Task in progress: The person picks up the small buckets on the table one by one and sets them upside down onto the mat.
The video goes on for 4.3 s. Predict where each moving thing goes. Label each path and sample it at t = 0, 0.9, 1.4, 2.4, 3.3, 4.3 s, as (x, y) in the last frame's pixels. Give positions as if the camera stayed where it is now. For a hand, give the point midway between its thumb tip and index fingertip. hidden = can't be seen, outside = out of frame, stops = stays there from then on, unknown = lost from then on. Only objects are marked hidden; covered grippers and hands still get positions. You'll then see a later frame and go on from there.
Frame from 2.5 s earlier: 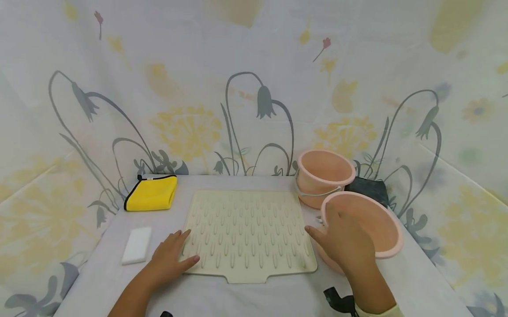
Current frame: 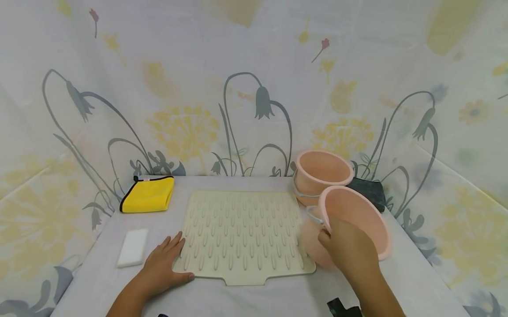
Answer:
small pink bucket: (345, 226) (313, 220) (298, 213) (273, 209) (259, 208) (249, 217)
right hand: (331, 234) (315, 232) (308, 229) (288, 230) (274, 227) (265, 232)

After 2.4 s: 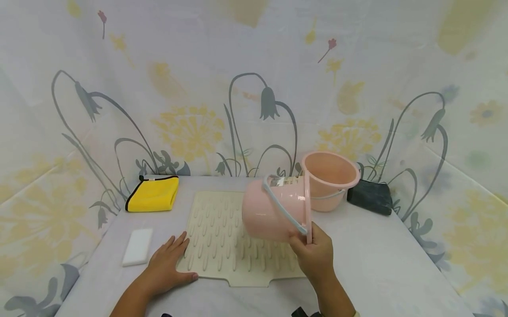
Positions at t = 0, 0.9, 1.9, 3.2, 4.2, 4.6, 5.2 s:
small pink bucket: (278, 210) (264, 209) (253, 218) (253, 220) (251, 223) (244, 224) (233, 222)
right hand: (293, 231) (278, 228) (269, 234) (270, 237) (271, 239) (282, 234) (300, 244)

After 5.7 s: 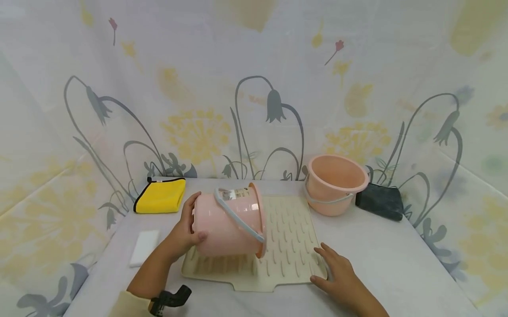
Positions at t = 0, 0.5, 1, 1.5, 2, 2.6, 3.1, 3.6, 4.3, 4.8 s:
small pink bucket: (229, 223) (211, 219) (194, 214) (187, 213) (187, 210) (200, 212) (210, 213) (217, 215) (221, 216) (222, 216)
left hand: (209, 209) (192, 206) (175, 202) (168, 197) (176, 192) (198, 191) (208, 190) (224, 192) (237, 193) (242, 193)

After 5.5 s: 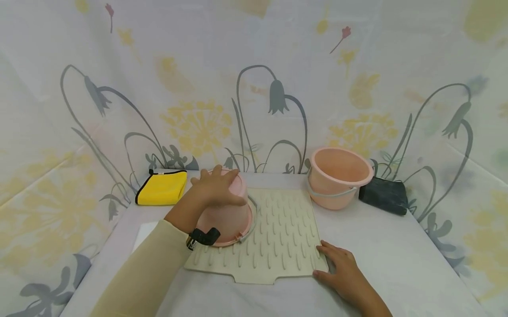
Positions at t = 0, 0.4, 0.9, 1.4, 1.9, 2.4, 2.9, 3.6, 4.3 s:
left hand: (244, 184) (245, 183) (243, 174) (226, 173) (214, 192) (203, 213) (205, 240) (205, 256) (205, 254)

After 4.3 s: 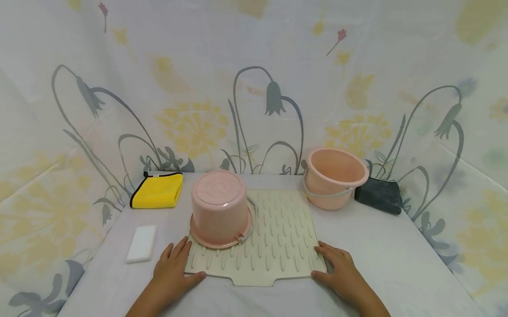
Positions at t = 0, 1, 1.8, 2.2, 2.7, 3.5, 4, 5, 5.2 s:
right hand: (313, 259) (328, 224) (331, 189) (331, 185) (330, 190) (334, 197) (335, 199) (335, 208) (333, 210)

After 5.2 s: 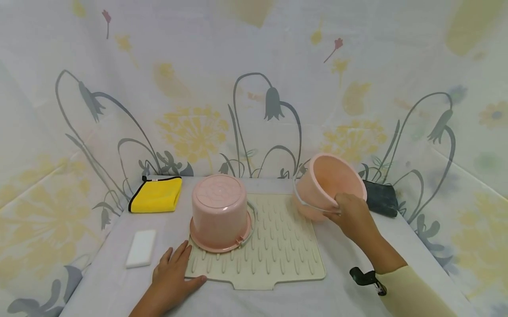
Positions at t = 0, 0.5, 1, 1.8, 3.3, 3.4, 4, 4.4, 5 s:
small pink bucket: (329, 187) (321, 190) (317, 197) (310, 206) (310, 211) (310, 212) (310, 213) (308, 214) (303, 216)
left hand: (204, 260) (204, 260) (204, 260) (203, 260) (251, 239) (258, 237) (279, 217) (283, 213) (279, 213)
right hand: (332, 213) (328, 220) (327, 226) (323, 227) (324, 229) (324, 230) (326, 230) (324, 230) (318, 236)

